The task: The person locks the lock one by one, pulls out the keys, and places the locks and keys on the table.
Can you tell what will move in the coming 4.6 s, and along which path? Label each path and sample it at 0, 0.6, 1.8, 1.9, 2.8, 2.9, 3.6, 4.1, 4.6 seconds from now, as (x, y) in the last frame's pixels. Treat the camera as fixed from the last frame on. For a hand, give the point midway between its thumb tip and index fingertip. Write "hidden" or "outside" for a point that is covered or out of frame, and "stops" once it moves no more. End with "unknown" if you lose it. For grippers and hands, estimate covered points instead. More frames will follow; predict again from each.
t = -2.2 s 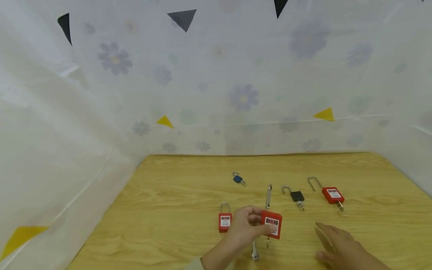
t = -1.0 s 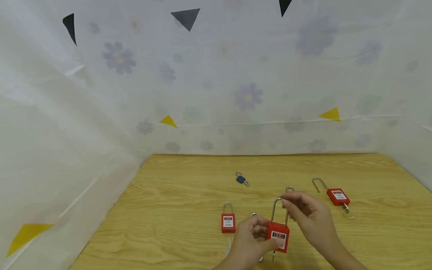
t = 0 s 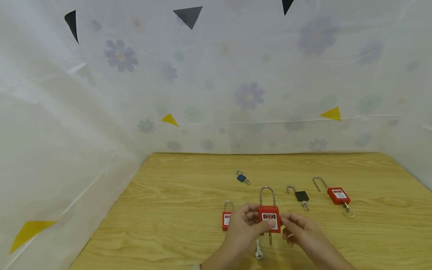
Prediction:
red padlock: (269, 219) (269, 213) (268, 211) (269, 211) (260, 206) (262, 207) (264, 210) (265, 212) (275, 215)
large silver key: (270, 238) (270, 233) (272, 234) (272, 234) (285, 249) (289, 254) stops
left hand: (272, 215) (271, 209) (272, 206) (271, 206) (264, 201) (265, 202) (267, 206) (268, 208) (278, 210)
right hand: (279, 217) (273, 231) (275, 233) (275, 233) (289, 254) (295, 257) (294, 258) (293, 257) (291, 254)

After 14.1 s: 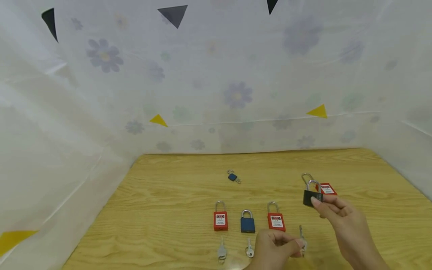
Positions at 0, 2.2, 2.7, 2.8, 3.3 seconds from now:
black padlock: (312, 199) (323, 197) (317, 200) (316, 201) (305, 210)
silver key with ring: (302, 241) hidden hidden hidden (307, 253)
right hand: (315, 200) (325, 196) (317, 200) (315, 200) (307, 211)

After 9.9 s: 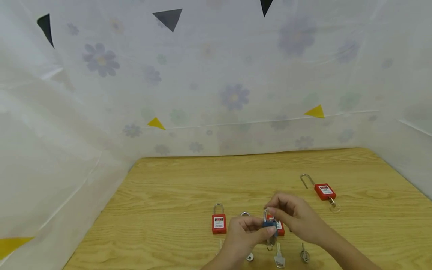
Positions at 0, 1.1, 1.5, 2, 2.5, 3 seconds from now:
small blue padlock: (270, 227) (268, 223) (259, 215) (257, 215) (260, 216) (249, 202)
tiny key with ring: (270, 244) (268, 239) (260, 229) (260, 229) (262, 229) (260, 235)
left hand: (277, 226) (275, 223) (265, 212) (264, 212) (266, 213) (254, 200)
right hand: (270, 211) (270, 212) (270, 217) (265, 228) (267, 229) (264, 239)

